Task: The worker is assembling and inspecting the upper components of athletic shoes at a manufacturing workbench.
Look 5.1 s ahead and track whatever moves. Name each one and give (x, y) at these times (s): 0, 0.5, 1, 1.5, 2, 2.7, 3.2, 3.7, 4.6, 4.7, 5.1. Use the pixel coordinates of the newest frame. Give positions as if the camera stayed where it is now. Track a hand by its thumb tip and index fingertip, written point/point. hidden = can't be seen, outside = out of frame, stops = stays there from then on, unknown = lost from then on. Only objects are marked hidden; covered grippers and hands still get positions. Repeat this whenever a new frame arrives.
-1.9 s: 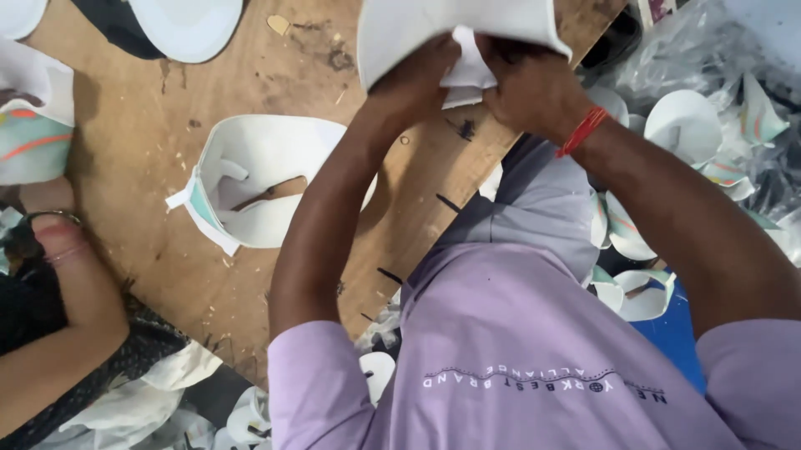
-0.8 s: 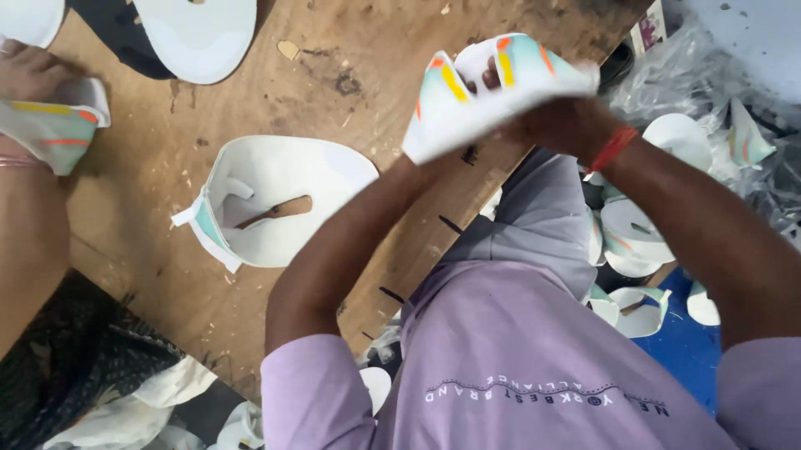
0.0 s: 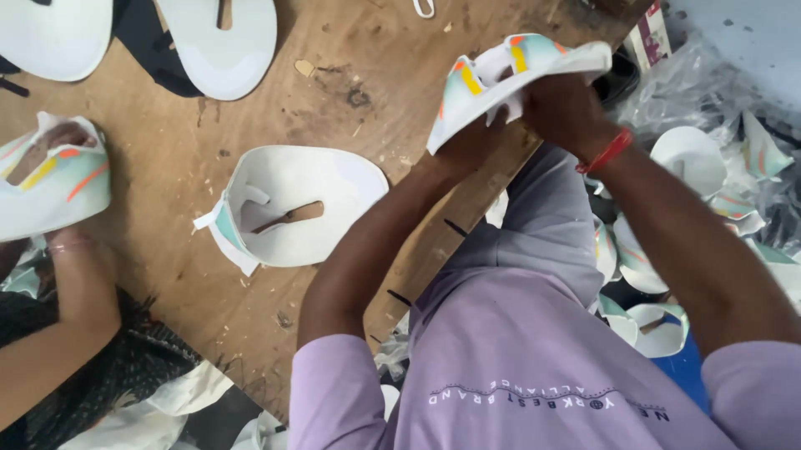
white and mint shoe upper with orange stripes: (507, 81) (420, 94) (435, 97) (434, 82) (444, 106) (426, 109) (456, 60) (532, 71) (524, 82) stops
left hand: (500, 111)/(500, 76) (432, 99)/(429, 86) (434, 101)/(432, 71) (444, 115)/(447, 78) (451, 128)/(456, 84) (488, 158)/(483, 122) (466, 103)/(434, 61) (480, 138)/(454, 66) (439, 113)/(451, 81) (440, 118)/(451, 87) (445, 123)/(457, 91)
right hand: (514, 107)/(504, 80) (456, 143)/(450, 91) (463, 118)/(449, 86) (482, 101)/(462, 77) (460, 159)/(466, 102) (448, 136)/(445, 113) (501, 132)/(506, 135) (475, 105)/(462, 81) (453, 91)/(459, 59) (456, 94)/(461, 62) (468, 113)/(467, 83)

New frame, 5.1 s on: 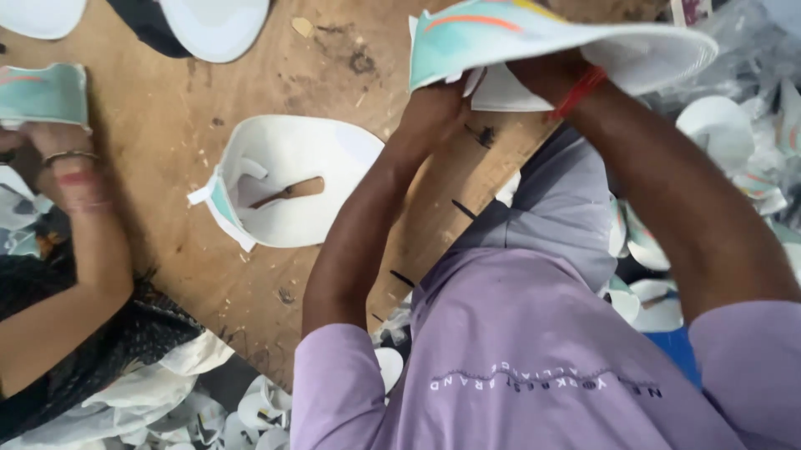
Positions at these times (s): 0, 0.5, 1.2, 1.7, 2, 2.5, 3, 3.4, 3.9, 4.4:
white and mint shoe upper with orange stripes: (551, 48) (562, 47) (509, 83) (558, 22) (779, 138) (764, 151) stops
white and mint shoe upper with orange stripes: hidden hidden hidden hidden hidden hidden (563, 75) (570, 135) (610, 143) (599, 155)
left hand: (461, 88)/(477, 51) (502, 123)/(481, 56) (495, 168)/(483, 123) (479, 15)/outside (709, 12)/outside outside (550, 149)/(532, 111) (475, 35)/(485, 21) (427, 72)/(445, 77) (499, 70)/(489, 2)
right hand: (488, 76)/(489, 42) (494, 102)/(497, 72) (476, 97)/(460, 69) (457, 144)/(448, 124) (463, 161)/(454, 140) (465, 169)/(453, 152) (642, 54)/(659, 26) (633, 100)/(638, 75) (635, 110)/(638, 86) (659, 103)/(662, 78)

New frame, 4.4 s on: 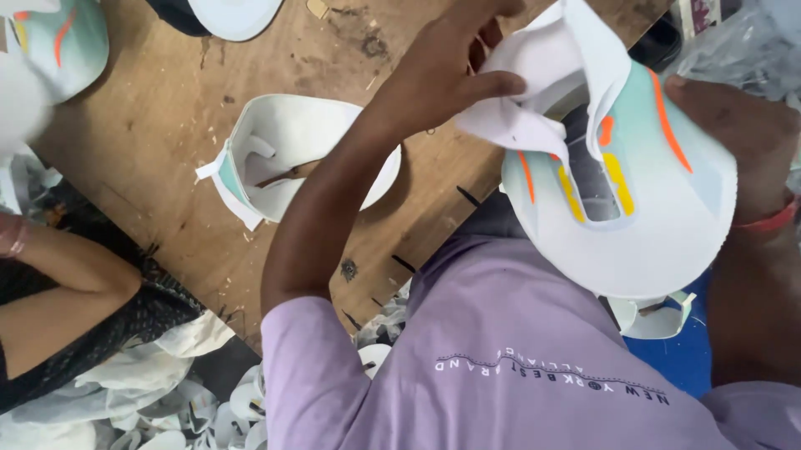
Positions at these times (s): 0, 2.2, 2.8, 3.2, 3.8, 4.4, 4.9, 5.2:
white and mint shoe upper with orange stripes: (607, 162) (504, 41) (504, 34) (537, 23) (557, 18) (556, 29) (514, 28) (512, 33)
left hand: (513, 74)/(506, 7) (495, 60)/(499, 33) (533, 65)/(523, 37) (544, 52)/(537, 8) (533, 63)/(536, 30) (539, 71)/(542, 47) unknown
right hand: (669, 114)/(672, 89) (557, 30)/(557, 25) (503, 40)/(510, 32) (526, 36)/(530, 30) (532, 37)/(530, 16) (549, 50)/(543, 36) (549, 69)/(539, 29) (540, 71)/(540, 29)

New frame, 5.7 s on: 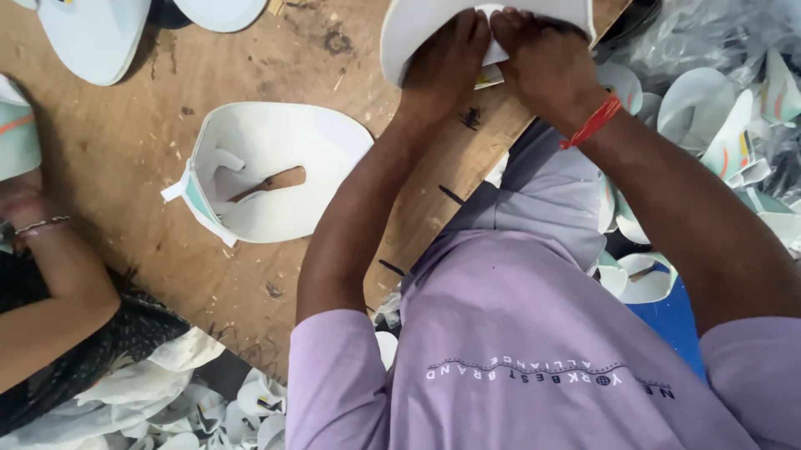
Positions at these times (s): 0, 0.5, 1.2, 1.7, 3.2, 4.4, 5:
white and mint shoe upper with orange stripes: (486, 22) (510, 18) (514, 32) (487, 10) (460, 30) (456, 54) (556, 24)
left hand: (475, 50)/(480, 19) (487, 38)/(489, 17) (528, 86)/(540, 53) (500, 34)/(509, 8) (479, 21)/outside (517, 108)/(517, 64) (469, 57)/(479, 16)
right hand: (503, 66)/(498, 21) (508, 61)/(513, 19) (526, 33)/(526, 12) (499, 80)/(491, 36) (519, 46)/(498, 18) (508, 52)/(509, 20) (496, 53)/(469, 22)

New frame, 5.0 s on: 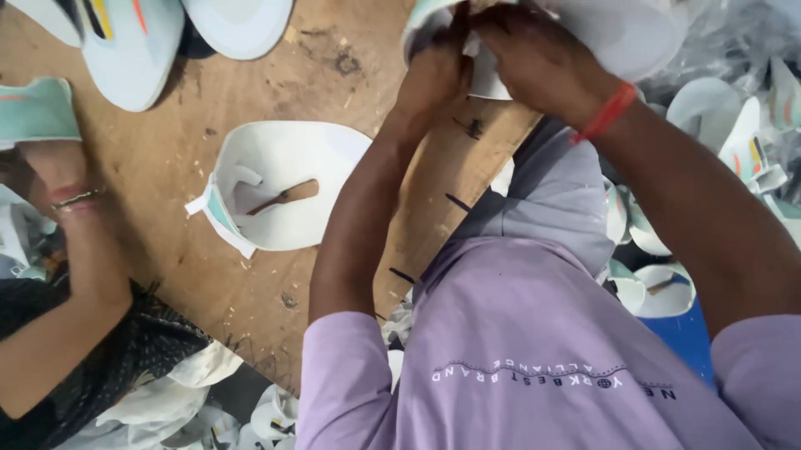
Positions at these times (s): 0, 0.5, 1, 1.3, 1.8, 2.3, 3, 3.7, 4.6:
white and mint shoe upper with orange stripes: (551, 31) (557, 34) (549, 26) (553, 35) (557, 22) (524, 48) hidden hidden hidden
white and mint shoe upper with orange stripes: (238, 22) (238, 22) (238, 22) (238, 22) (238, 22) (238, 22) (238, 22) (489, 103) (536, 218)
left hand: (470, 67)/(477, 29) (459, 64)/(470, 21) (457, 75)/(482, 33) (498, 103)/(482, 47) (503, 133)/(489, 73) (479, 121)/(498, 99) unknown
right hand: (494, 60)/(466, 32) (480, 53)/(488, 21) (497, 36)/(481, 20) (517, 60)/(499, 47) (513, 39)/(503, 24) (467, 101)/(451, 72) (432, 154)/(431, 146) (558, 68)/(589, 16) (586, 145)/(570, 123)

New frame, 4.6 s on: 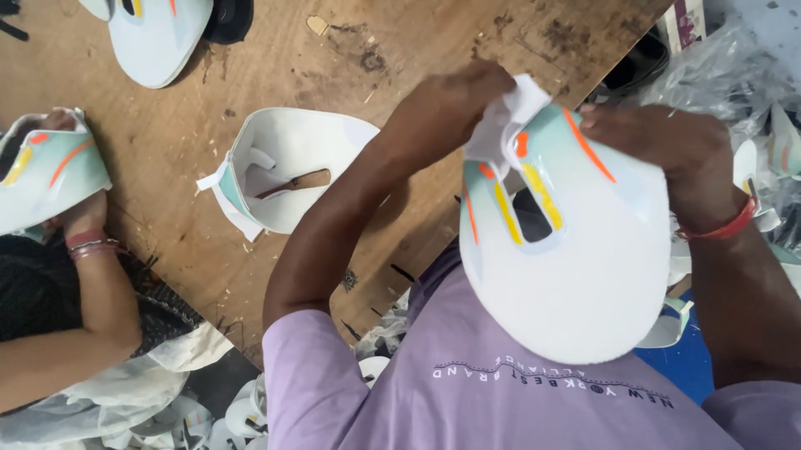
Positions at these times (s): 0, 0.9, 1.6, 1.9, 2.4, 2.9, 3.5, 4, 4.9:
white and mint shoe upper with orange stripes: (557, 212) (532, 178) (462, 49) (458, 65) (492, 47) (512, 44) (485, 46) (528, 51) (478, 68)
left hand: (485, 101)/(508, 75) (507, 72)/(491, 0) (502, 184)/(506, 164) (474, 53)/(485, 28) (498, 29)/(509, 35) (514, 46)/(516, 39) (495, 78)/(491, 43) (510, 53)/(515, 39) (467, 103)/(473, 74)
right hand: (607, 155)/(594, 132) (604, 118)/(594, 97) (555, 37)/(552, 12) (512, 111)/(506, 98) (517, 66)/(513, 50) (516, 74)/(514, 63) (493, 92)/(484, 68) unknown

